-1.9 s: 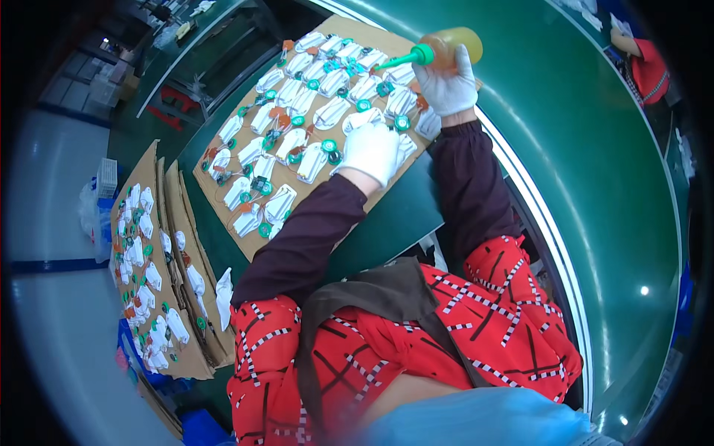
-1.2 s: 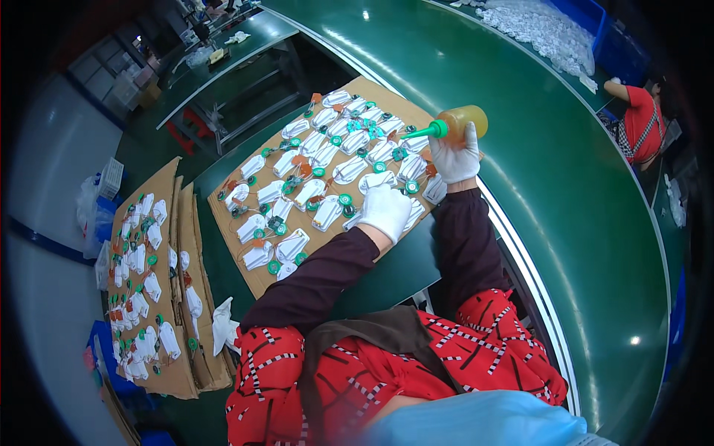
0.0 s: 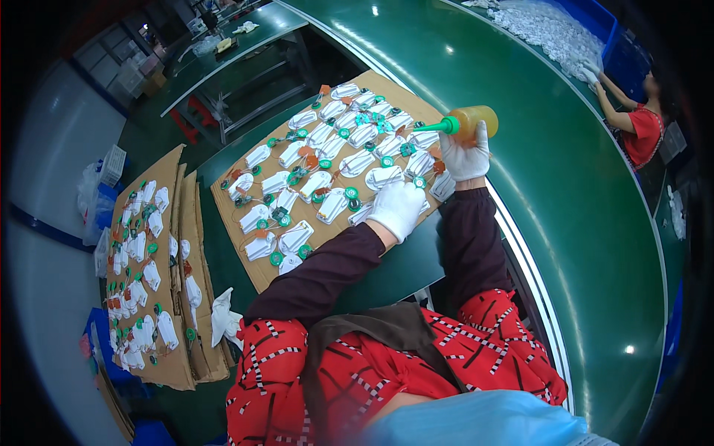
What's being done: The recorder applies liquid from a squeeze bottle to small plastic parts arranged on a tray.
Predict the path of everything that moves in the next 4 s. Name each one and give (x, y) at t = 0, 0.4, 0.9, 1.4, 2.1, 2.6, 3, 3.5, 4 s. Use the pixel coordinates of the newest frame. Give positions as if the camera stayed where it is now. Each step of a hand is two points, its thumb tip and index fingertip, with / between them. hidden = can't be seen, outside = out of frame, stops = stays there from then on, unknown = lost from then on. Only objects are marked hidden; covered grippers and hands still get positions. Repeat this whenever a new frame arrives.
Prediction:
squeeze bottle of amber liquid with green nozzle: (469, 123) (501, 140) (484, 196) (475, 197) (470, 191) (472, 199) (468, 198) (477, 202) (481, 200)
left hand: (416, 203)/(413, 200) (418, 195)/(412, 189) stops
right hand: (483, 125)/(465, 113) (517, 150)/(498, 127) (468, 209)/(495, 182) (451, 212)/(474, 183) (447, 203)/(473, 178) (448, 211)/(475, 183) (443, 211)/(470, 184) (453, 215)/(478, 187) (459, 213)/(483, 185)

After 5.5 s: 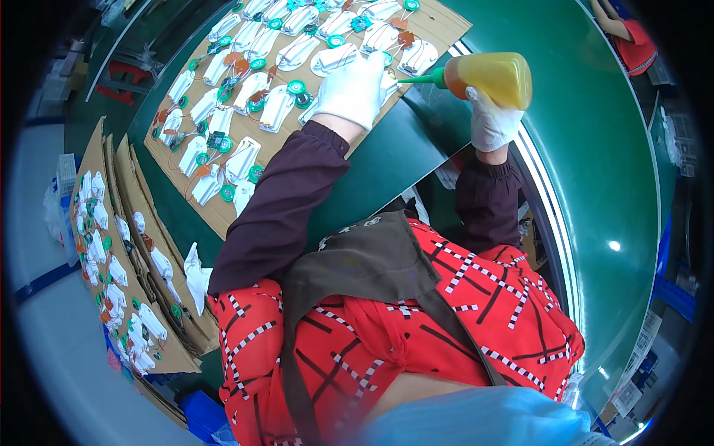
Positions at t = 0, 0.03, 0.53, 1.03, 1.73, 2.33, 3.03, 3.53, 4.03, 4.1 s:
squeeze bottle of amber liquid with green nozzle: (485, 79) (485, 79) (547, 90) (505, 36) outside outside (394, 5) stops
left hand: (383, 80)/(376, 65) (384, 81)/(376, 65) (376, 84)/(378, 66) (370, 66)/(354, 52) (336, 55)/(327, 53) (334, 52)/(330, 47) (345, 58)/(332, 43) (352, 61)/(328, 44) stops
right hand: (464, 89)/(492, 63) (465, 89)/(492, 64) (553, 92)/(547, 72) (519, 42)/(505, 17) outside outside (367, 26)/outside (364, 23)/(368, 4) (366, 29)/outside (366, 30)/outside

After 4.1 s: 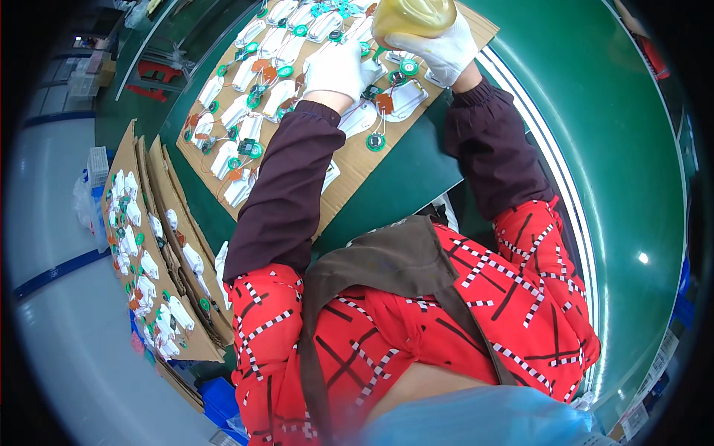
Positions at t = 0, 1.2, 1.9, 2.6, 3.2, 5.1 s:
squeeze bottle of amber liquid with green nozzle: (412, 18) (419, 16) (426, 13) (424, 14) (429, 7) (492, 3)
left hand: (379, 69)/(355, 51) (379, 68)/(355, 55) (377, 65)/(355, 57) (382, 71)/(354, 55) (377, 67)/(352, 54) (303, 55)/(299, 46)
right hand: (387, 40)/outside (393, 40)/(395, 16) (401, 27)/outside (397, 29)/(403, 8) (408, 13)/outside outside

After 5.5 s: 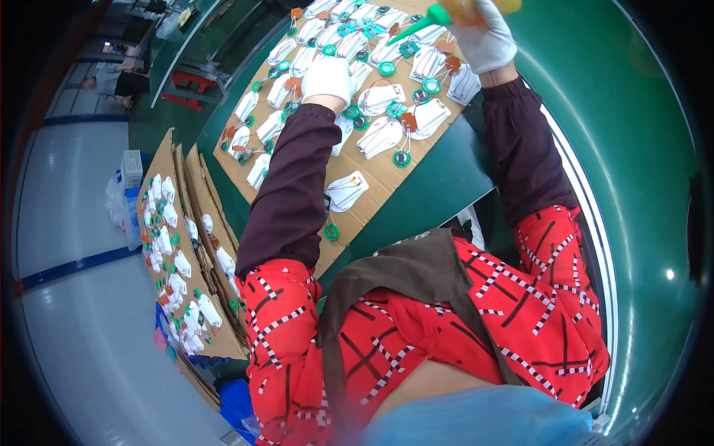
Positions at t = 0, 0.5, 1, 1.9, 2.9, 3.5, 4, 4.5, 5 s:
squeeze bottle of amber liquid with green nozzle: (474, 7) (404, 9) (377, 20) (371, 26) outside outside outside outside (437, 91)
left hand: (349, 76)/(341, 75) (343, 74)/(342, 72) (351, 60)/(337, 58) (369, 66)/(346, 56) (361, 72)/(332, 57) (329, 59)/(312, 43) (260, 304)/(244, 303) (267, 315)/(255, 310) (401, 180)/(373, 120)
right hand: outside outside (359, 41)/(361, 13) (354, 42)/(350, 16) outside outside outside outside (464, 96)/(428, 70)

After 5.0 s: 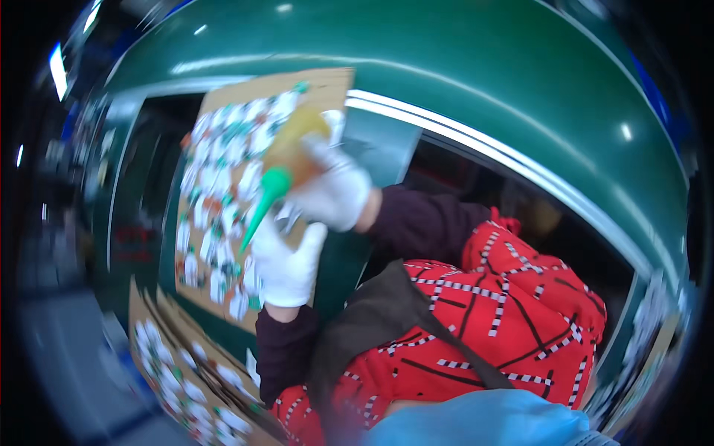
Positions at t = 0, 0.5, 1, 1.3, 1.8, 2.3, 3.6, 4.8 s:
squeeze bottle of amber liquid with green nozzle: (298, 147) (334, 63) (259, 63) (257, 73) (240, 85) (218, 118) (224, 129) (219, 131)
left hand: (313, 229)/(270, 195) (259, 209)/(231, 179) (224, 180)/(218, 179) (227, 181)/(223, 182) (221, 176)/(221, 177) (220, 167)/(216, 165) (237, 168)/(221, 163) (237, 167)/(225, 165)
right hand: (316, 139)/(286, 135) (349, 53)/(313, 55) (258, 41)/(247, 44) (243, 42)/(237, 42) (230, 53)/(226, 53) (215, 138)/(208, 112) (221, 156)/(219, 123) (217, 160)/(215, 125)

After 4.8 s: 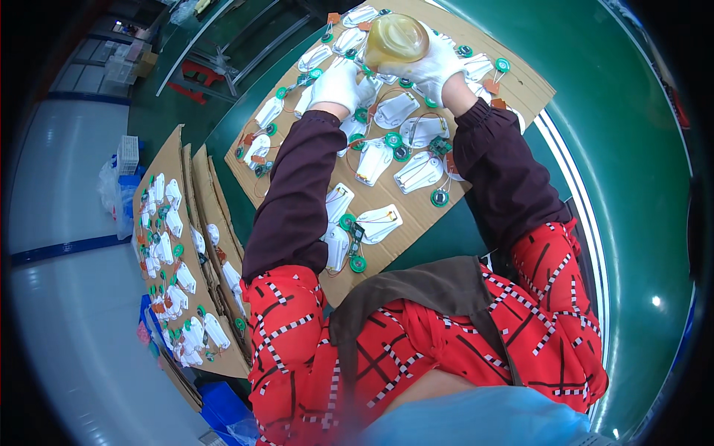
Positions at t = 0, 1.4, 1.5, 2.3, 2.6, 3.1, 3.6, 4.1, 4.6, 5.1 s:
squeeze bottle of amber liquid with green nozzle: (395, 41) (498, 8) (504, 8) (548, 21) (544, 22) hidden hidden hidden (546, 16) (531, 7)
white plastic part with wired green disc: (367, 93) (368, 93) (369, 93) (361, 104) (363, 113) (357, 94) (348, 94) (353, 90) stops
left hand: (377, 84)/(360, 73) (370, 92)/(351, 76) (368, 92)/(350, 71) (355, 101)/(339, 94) (358, 114)/(346, 105) (360, 88)/(347, 86) (353, 94)/(339, 97) (320, 74)/(319, 68) (327, 64)/(325, 63) (329, 58)/(319, 55)
right hand: (375, 69)/(390, 31) outside outside outside outside outside outside outside stops

